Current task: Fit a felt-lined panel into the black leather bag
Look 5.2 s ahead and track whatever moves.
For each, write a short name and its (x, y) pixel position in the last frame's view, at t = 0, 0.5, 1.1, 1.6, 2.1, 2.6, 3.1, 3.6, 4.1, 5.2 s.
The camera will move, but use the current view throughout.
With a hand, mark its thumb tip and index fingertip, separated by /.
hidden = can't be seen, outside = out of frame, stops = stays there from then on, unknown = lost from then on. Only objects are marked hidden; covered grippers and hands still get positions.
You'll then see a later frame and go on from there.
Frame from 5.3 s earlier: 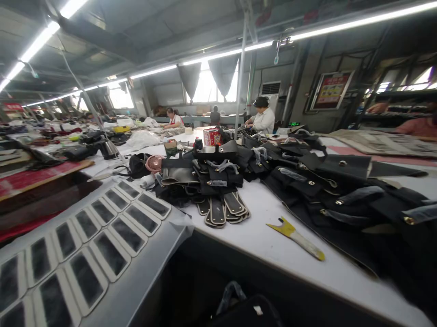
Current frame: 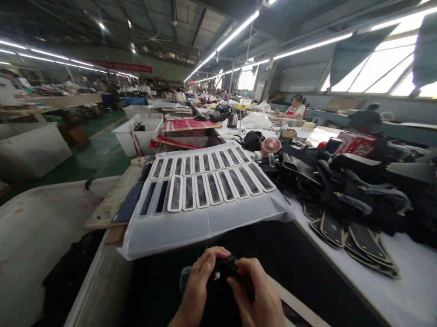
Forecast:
black leather bag: (220, 293) (217, 293) (219, 291) (221, 289) (220, 291) (216, 291) (215, 285) (218, 282) (220, 282) (211, 292)
left hand: (213, 255)/(227, 262) (213, 256)/(227, 265) (206, 249)/(223, 257) (206, 248)/(221, 255) (205, 250)/(219, 256) (204, 249)/(214, 253) (211, 280)/(199, 255) (209, 276)/(211, 261) (210, 271)/(215, 261) (204, 289)/(202, 279)
right hand: (235, 277)/(234, 276) (233, 292)/(222, 294) (235, 273)/(235, 275) (234, 269)/(239, 285) (234, 267)/(239, 280) (227, 284)/(230, 280) (231, 271)/(234, 265) (227, 270)/(229, 258) (236, 260)/(231, 252) (217, 299)/(215, 313)

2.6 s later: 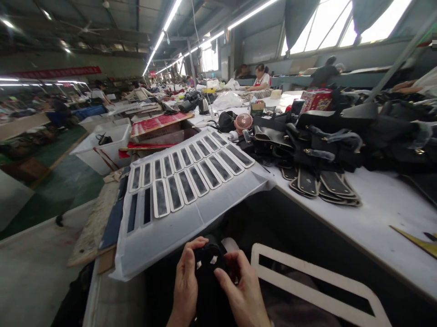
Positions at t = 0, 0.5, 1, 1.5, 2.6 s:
black leather bag: (208, 282) (208, 276) (211, 271) (212, 271) (209, 282)
left hand: (187, 248)/(202, 246) (202, 273)/(189, 252) (201, 270)/(203, 254) (200, 266)/(206, 252) (200, 282)/(199, 273)
right hand: (219, 270)/(222, 265) (219, 258)/(223, 250) (216, 257)/(218, 245) (221, 246)/(218, 239) (214, 286)/(216, 299)

